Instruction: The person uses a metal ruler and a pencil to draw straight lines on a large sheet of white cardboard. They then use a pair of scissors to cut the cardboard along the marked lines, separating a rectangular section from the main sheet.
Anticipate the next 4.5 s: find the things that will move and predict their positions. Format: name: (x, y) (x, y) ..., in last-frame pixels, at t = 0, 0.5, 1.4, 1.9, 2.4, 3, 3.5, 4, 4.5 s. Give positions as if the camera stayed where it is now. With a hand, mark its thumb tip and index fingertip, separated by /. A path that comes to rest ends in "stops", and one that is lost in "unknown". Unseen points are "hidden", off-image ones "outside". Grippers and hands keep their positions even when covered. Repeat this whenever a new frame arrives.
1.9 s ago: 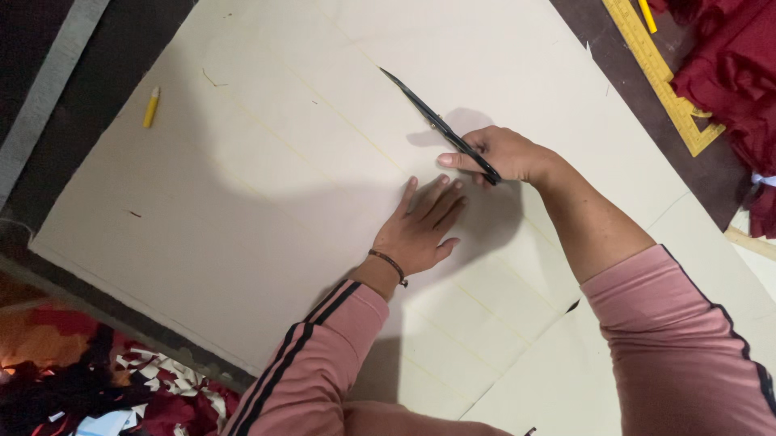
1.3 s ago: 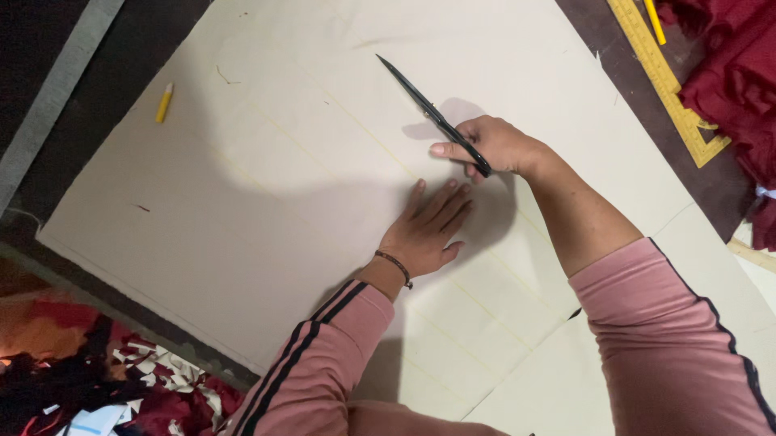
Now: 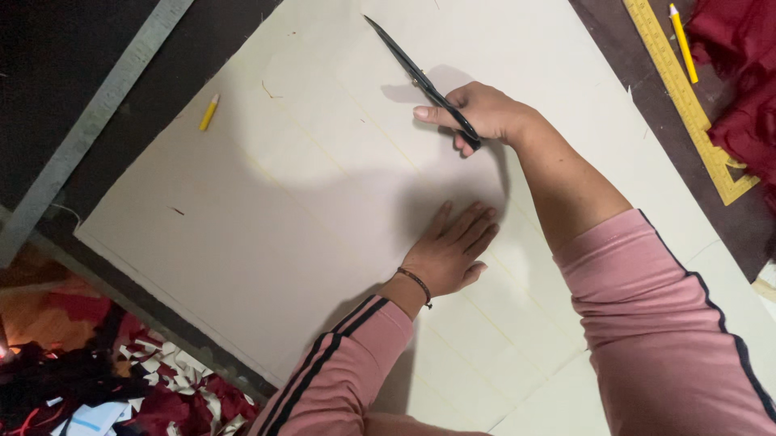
black scissors: (427, 86) (407, 65) (342, 6) (453, 218) outside outside outside outside outside
large white cardboard sheet: (382, 212) (381, 208) (390, 205) (469, 304) stops
left hand: (485, 265)/(496, 226) (481, 266)/(494, 226) (486, 276)/(495, 225) (225, 95)/(221, 90) (261, 300)/(258, 268) outside outside outside outside
right hand: (413, 119)/(450, 135) (394, 94)/(440, 103) (335, 41)/(386, 61) (424, 259)/(434, 267) outside outside outside outside outside

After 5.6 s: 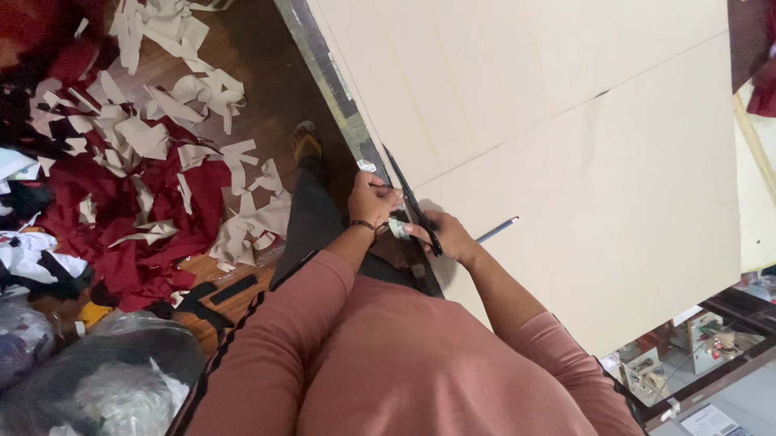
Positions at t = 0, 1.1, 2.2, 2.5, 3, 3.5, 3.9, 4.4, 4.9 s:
black scissors: (411, 199) (388, 159) (363, 111) (359, 99) (356, 89) (350, 70) (343, 60) (338, 45) (320, 9)
thin white cardboard trimming: hidden (384, 169) (378, 146) (378, 143) (365, 152) (342, 94) (335, 72) (328, 61) (319, 50)
left hand: (397, 191)/(380, 183) (394, 191)/(379, 187) (398, 197)/(382, 187) (394, 195)/(380, 186) (376, 202)/(367, 188) (327, 54)/(314, 35) (316, 51)/(320, 30) (313, 45)/(319, 25) (308, 36)/(309, 32)
right hand: (400, 227)/(419, 238) (377, 187)/(396, 203) (350, 141)/(375, 166) (346, 130)/(372, 150) (350, 112)/(374, 135) (338, 99)/(361, 119) (329, 91)/(355, 108) (325, 75)/(352, 95) (302, 38)/(332, 64)

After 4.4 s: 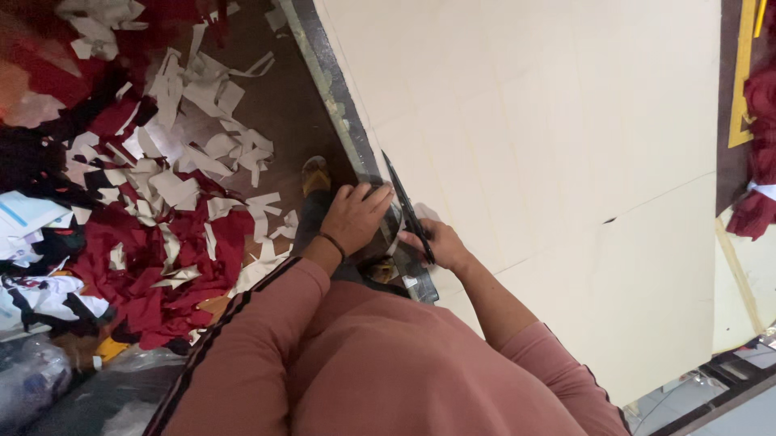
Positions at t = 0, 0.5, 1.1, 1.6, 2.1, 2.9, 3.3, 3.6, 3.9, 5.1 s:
black scissors: (406, 206) (396, 183) (384, 161) (377, 139) (372, 112) (354, 73) (343, 53) (339, 41) (335, 28) outside
thin white cardboard trimming: (399, 222) (393, 215) (385, 202) (379, 175) (377, 162) (366, 138) (369, 141) (370, 138) (368, 130) (358, 105)
left hand: (386, 206)/(393, 193) (385, 204)/(385, 198) (380, 208)/(383, 196) (380, 208)/(382, 196) (378, 200)/(386, 188) (377, 185)/(378, 173) (379, 203)/(383, 195) stops
right hand: (396, 236)/(414, 245) (382, 211)/(401, 223) (368, 189)/(388, 205) (360, 166)/(379, 185) (355, 142)/(375, 162) (341, 102)/(365, 127) (329, 81)/(354, 105) (325, 69)/(349, 95) (320, 57)/(346, 81) outside/(316, 18)

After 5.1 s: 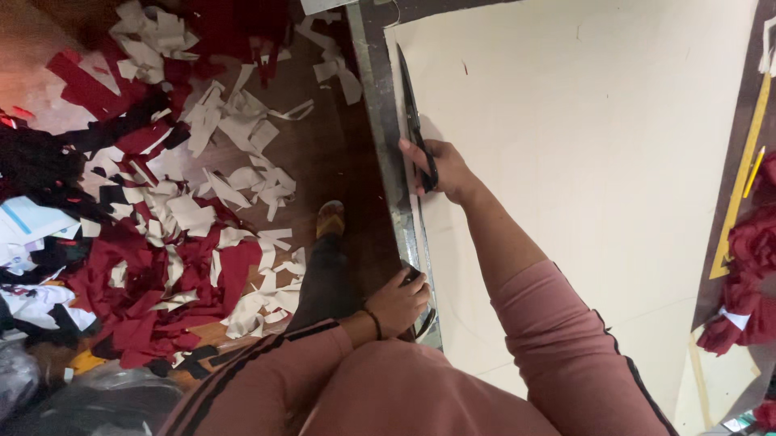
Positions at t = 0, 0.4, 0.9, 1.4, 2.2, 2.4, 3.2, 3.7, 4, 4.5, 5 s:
black scissors: (415, 120) (411, 98) (398, 149) (491, 361) (506, 428) (504, 422) (504, 421) (501, 406) (498, 397) (501, 387) (500, 374)
large white cardboard sheet: (533, 182) (533, 182) (533, 182) (533, 182) (533, 182) (533, 182) (498, 250) (506, 260) (508, 269) (514, 274) (525, 279)
thin white cardboard trimming: (416, 212) (417, 200) (413, 230) (241, 295) hidden hidden hidden hidden hidden hidden hidden
left hand: (427, 306)/(426, 298) (426, 299)/(422, 290) (402, 276)/(399, 274) (325, 300)/(327, 278) (443, 388)/(469, 379) (443, 389)/(469, 381) (443, 390)/(467, 383) (441, 390)/(466, 382) (440, 388)/(464, 379) (447, 383)/(458, 373) (459, 373)/(468, 365)
right hand: (396, 143)/(412, 165) (392, 121)/(410, 147) (387, 176)/(402, 192) (478, 392)/(485, 395) outside outside outside (492, 431)/(497, 431) (490, 420)/(494, 420) (490, 411)/(496, 414) (488, 400)/(494, 402)

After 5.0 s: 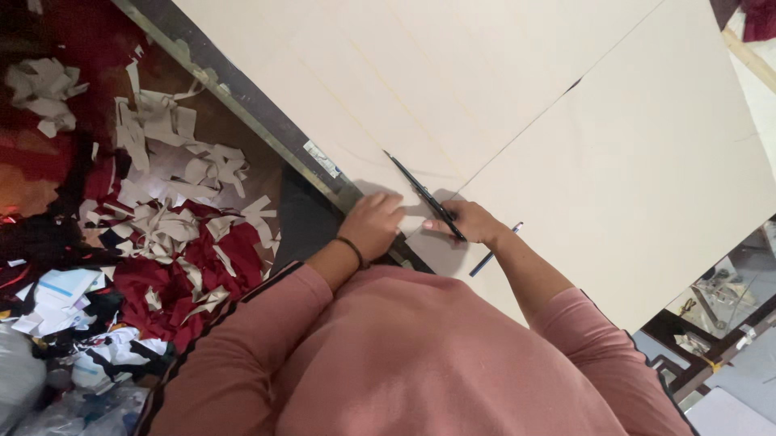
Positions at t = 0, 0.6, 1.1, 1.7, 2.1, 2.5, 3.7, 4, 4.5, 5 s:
black scissors: (427, 196) (406, 178) (395, 167) (370, 141) (357, 126) (345, 115) (295, 57) (276, 35) (252, 14) outside
large white cardboard sheet: (400, 79) (401, 70) (398, 50) (386, 43) (379, 28) (378, 24) outside outside outside outside
left hand: (394, 222)/(398, 209) (363, 178)/(350, 151) (350, 174)/(332, 116) (349, 174)/(327, 113) (347, 174)/(325, 112) (346, 162)/(321, 107) (300, 100)/(252, 43) (297, 103)/(248, 39) (239, 42)/outside (238, 40)/outside
right hand: (421, 227)/(442, 230) (399, 210)/(424, 215) (381, 199)/(409, 204) (360, 176)/(388, 183) (351, 160)/(378, 166) (333, 147)/(363, 155) (283, 89)/(312, 99) (264, 71)/(296, 80) (237, 46)/(272, 56) (207, 16)/(244, 30)

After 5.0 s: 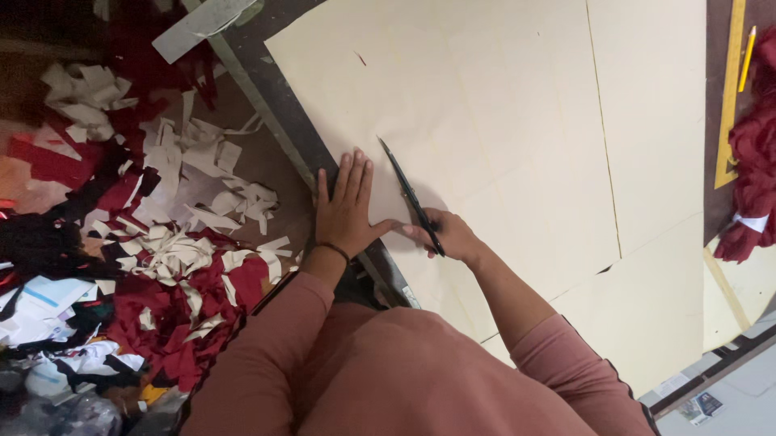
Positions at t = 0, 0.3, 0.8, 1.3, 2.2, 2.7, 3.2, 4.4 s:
black scissors: (411, 200) (406, 189) (391, 156) (380, 140) (358, 95) (346, 70) (473, 214) (530, 364)
large white cardboard sheet: (485, 157) (488, 155) (491, 150) (493, 144) (500, 139) (497, 135) (470, 174) (470, 174)
wide white cardboard strip: hidden hidden (358, 170) (358, 170) (365, 174) (367, 177) (364, 185) (416, 248)
left hand: (395, 223)/(370, 162) (391, 222)/(371, 162) (393, 219)/(371, 160) (394, 219)/(369, 160) (395, 219)/(368, 161) (393, 217)/(368, 158) (387, 221)/(365, 158) (468, 352)/(484, 335)
right hand: (397, 230)/(417, 236) (390, 217)/(413, 226) (376, 191)/(400, 201) (366, 173)/(391, 184) (338, 132)/(368, 147) (330, 107)/(361, 124) (446, 245)/(457, 249) (525, 386)/(530, 386)

